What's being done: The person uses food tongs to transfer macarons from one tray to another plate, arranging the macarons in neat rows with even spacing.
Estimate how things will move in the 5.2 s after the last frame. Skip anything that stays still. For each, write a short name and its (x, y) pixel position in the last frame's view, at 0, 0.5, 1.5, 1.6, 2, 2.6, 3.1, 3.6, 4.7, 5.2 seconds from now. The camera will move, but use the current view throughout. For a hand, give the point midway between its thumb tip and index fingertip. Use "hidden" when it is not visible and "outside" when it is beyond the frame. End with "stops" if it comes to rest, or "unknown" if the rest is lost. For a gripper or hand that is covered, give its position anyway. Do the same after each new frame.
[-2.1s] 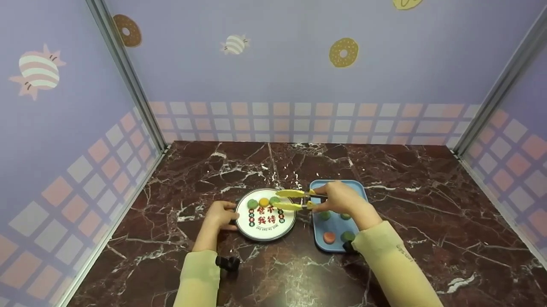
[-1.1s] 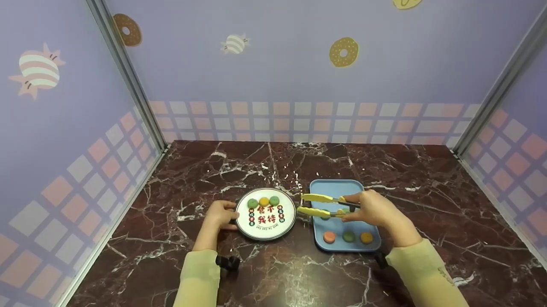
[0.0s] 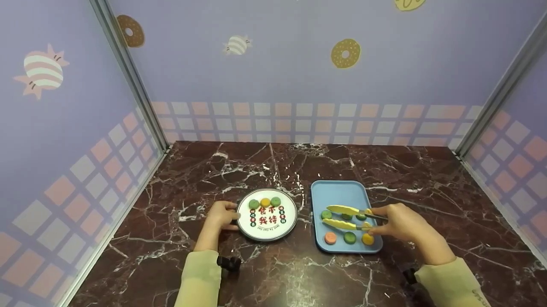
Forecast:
yellow food tongs: (352, 218) (353, 219) (352, 218) (352, 218) (348, 213) (329, 210) (311, 210) (291, 211) (277, 214) (277, 213)
green macaron: (326, 215) (326, 215) (326, 214) (326, 213) (322, 209) (302, 208) (284, 208) (266, 211) (254, 213) (254, 213)
right hand: (364, 218) (365, 218) (365, 217) (365, 217) (362, 213) (342, 210) (322, 210) (301, 212) (288, 217) (288, 216)

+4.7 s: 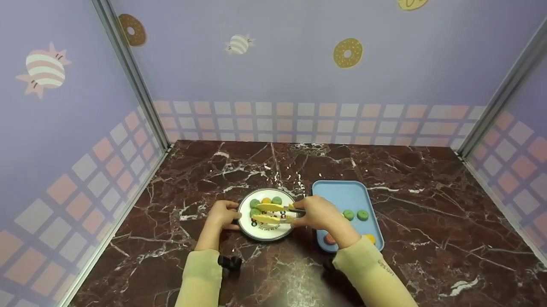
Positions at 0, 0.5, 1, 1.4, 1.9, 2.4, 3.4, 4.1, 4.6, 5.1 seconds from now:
yellow food tongs: (278, 214) (278, 213) (285, 213) (295, 210) (314, 211) (331, 212) (368, 217) (370, 220) stops
right hand: (290, 217) (290, 216) (295, 215) (306, 212) (326, 212) (346, 213) (380, 218) (383, 222) stops

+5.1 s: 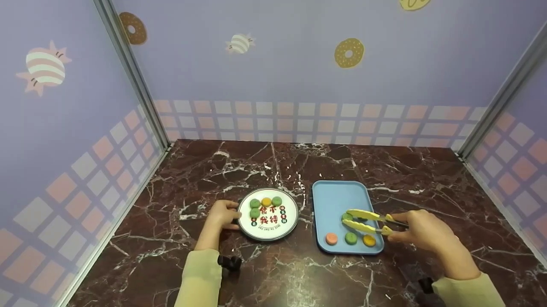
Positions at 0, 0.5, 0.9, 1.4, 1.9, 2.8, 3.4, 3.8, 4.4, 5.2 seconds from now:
yellow food tongs: (372, 222) (369, 220) (362, 218) (350, 214) (335, 211) (302, 209) (292, 211) (291, 211) (290, 211) (304, 210)
green macaron: (347, 217) (343, 216) (336, 213) (324, 210) (309, 207) (278, 207) (269, 209) stops
right hand: (384, 225) (381, 223) (375, 219) (363, 215) (347, 212) (314, 209) (303, 211) (301, 212) (301, 212) (314, 210)

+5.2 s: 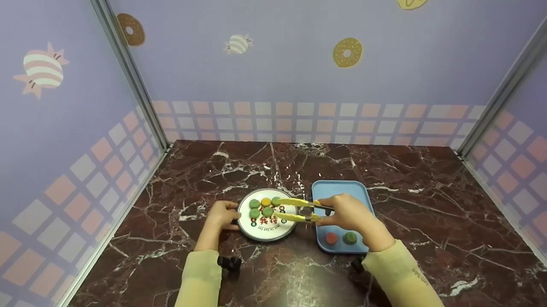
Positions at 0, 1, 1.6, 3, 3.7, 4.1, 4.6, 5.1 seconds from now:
yellow food tongs: (303, 210) (331, 210) (353, 211) (389, 219) (386, 217) (386, 217) (384, 217) (379, 215)
right hand: (313, 210) (344, 210) (365, 212) (401, 222) (397, 219) (396, 220) (395, 220) (389, 216)

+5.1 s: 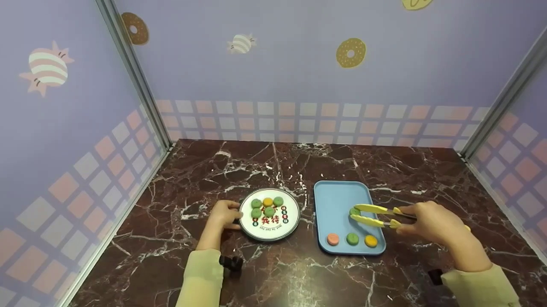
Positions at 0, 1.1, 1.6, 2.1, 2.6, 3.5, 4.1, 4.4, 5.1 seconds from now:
yellow food tongs: (381, 216) (349, 207) (329, 206) (311, 206) (305, 208) (304, 209) (310, 211) (321, 215) (345, 227)
green macaron: (355, 211) (323, 205) (305, 206) (288, 205) (282, 209) stops
right hand: (391, 217) (360, 208) (341, 206) (323, 206) (315, 208) (315, 212) (323, 210) (335, 213) (360, 227)

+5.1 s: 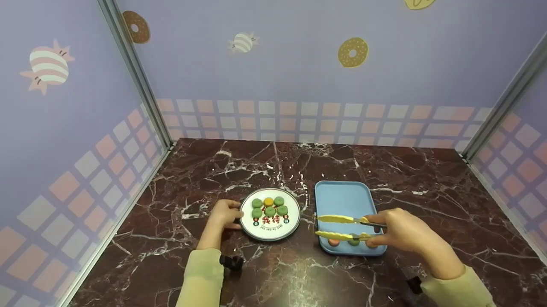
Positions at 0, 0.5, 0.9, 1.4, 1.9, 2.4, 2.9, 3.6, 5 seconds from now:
yellow food tongs: (346, 228) (360, 238) (363, 240) (363, 241) (363, 241) (360, 238) (349, 231) (323, 223) (281, 222)
pink macaron: (333, 241) (333, 241) (333, 241) (334, 238) (334, 238) (331, 235) (319, 229) (296, 222) (258, 222)
right hand: (361, 227) (374, 238) (377, 241) (376, 241) (376, 242) (373, 239) (362, 231) (337, 221) (296, 224)

